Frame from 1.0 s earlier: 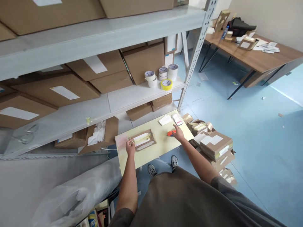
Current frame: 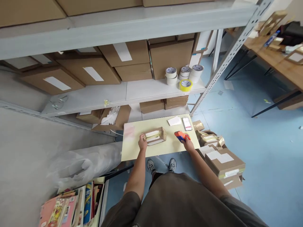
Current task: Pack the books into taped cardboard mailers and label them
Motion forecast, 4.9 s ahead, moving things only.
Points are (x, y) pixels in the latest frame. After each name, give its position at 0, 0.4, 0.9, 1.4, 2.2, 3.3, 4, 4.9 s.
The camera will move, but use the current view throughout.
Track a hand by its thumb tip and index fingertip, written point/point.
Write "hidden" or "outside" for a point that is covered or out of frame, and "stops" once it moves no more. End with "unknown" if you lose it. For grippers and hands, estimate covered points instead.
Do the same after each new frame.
small cardboard mailer box: (154, 136) (152, 138) (145, 138) (144, 140) (142, 143) hidden (152, 138) (152, 135)
orange and blue tape dispenser: (181, 136) (168, 136) (149, 139) (150, 142) (149, 141) (158, 137) (160, 137) (170, 134)
right hand: (182, 140)/(183, 137) (170, 140)/(170, 135) (150, 143)/(152, 138) (151, 145)/(153, 140) (151, 142)/(155, 140) (160, 139)/(163, 138) (161, 138)/(165, 137) (162, 136)/(165, 134)

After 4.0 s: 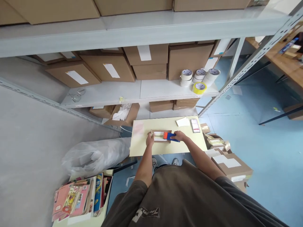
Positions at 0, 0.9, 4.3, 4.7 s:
small cardboard mailer box: (160, 136) (161, 134) (167, 134) (168, 135)
orange and blue tape dispenser: (170, 136) (179, 134) (190, 140) (190, 140)
left hand: (154, 134)/(152, 133) (154, 133)/(152, 132) (164, 145)/(164, 138) (164, 144)/(167, 139)

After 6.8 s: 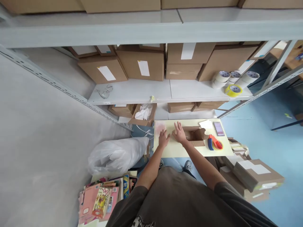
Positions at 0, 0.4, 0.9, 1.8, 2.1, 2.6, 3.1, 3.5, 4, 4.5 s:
small cardboard mailer box: (193, 136) (193, 136) (193, 136) (193, 136) (193, 136) (191, 136) (192, 134) (189, 135) (189, 134) (186, 134)
pink wrapped book: (160, 129) (160, 127) (155, 132) (199, 132) (198, 133) (197, 138) (198, 136) (198, 136) hidden hidden
left hand: (170, 134)/(167, 130) (158, 132)/(155, 129) unknown
right hand: (173, 133)/(174, 122) (163, 135)/(163, 128) (158, 135)/(158, 129) (201, 133)/(197, 123) (198, 130)/(191, 123) (199, 133)/(195, 124) (204, 142)/(206, 131) (196, 141)/(195, 134) (197, 137)/(198, 128) (208, 136)/(208, 129)

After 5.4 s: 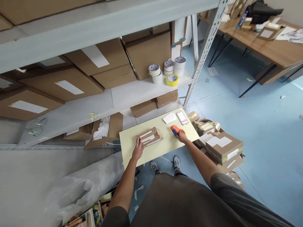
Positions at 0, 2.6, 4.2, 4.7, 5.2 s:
small cardboard mailer box: (150, 137) (153, 137) (142, 138) hidden hidden
orange and blue tape dispenser: (177, 131) (158, 134) (138, 139) (152, 137) (175, 136)
left hand: (144, 145)/(142, 137) (140, 140)/(142, 141) (133, 136)/(138, 135) unknown
right hand: (176, 135)/(177, 133) (159, 136)/(163, 134) (140, 139)/(145, 136) (154, 137)/(159, 136) (175, 136)/(180, 137)

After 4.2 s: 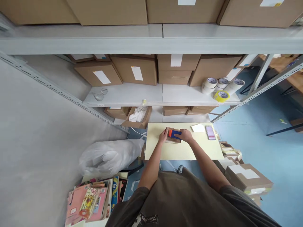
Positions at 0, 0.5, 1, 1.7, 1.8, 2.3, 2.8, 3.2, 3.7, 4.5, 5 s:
small cardboard mailer box: (173, 136) hidden hidden (169, 137) (172, 137) (181, 140) (174, 138) (167, 137) (168, 136) (168, 135) (170, 134)
orange and blue tape dispenser: (175, 134) (187, 138) (207, 145) (173, 138) (176, 138) (206, 146) (188, 137) (169, 134) (188, 138) (198, 140) (196, 141)
right hand: (175, 135)/(179, 135) (188, 139)/(192, 140) (207, 146)/(212, 148) (173, 139)/(177, 138) (176, 139)/(180, 138) (204, 145)/(209, 146) (189, 138)/(193, 139) (169, 135)/(172, 133) (188, 139)/(191, 137) (198, 146)/(197, 141) (177, 137)/(175, 135)

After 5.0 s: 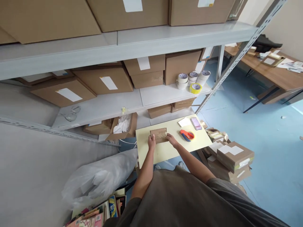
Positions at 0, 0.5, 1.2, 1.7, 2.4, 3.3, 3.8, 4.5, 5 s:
white shipping label: (184, 122) (184, 122) (184, 122) (183, 121) (183, 120) (184, 117) (195, 117) (194, 118) (174, 120)
right hand: (165, 137)/(163, 135) (167, 143)/(166, 136) (184, 126)/(184, 120) (187, 127)/(185, 122) (187, 122)/(187, 118) (186, 120)/(184, 119) (200, 115)/(198, 116) (201, 115)/(200, 118) (183, 119)/(182, 118)

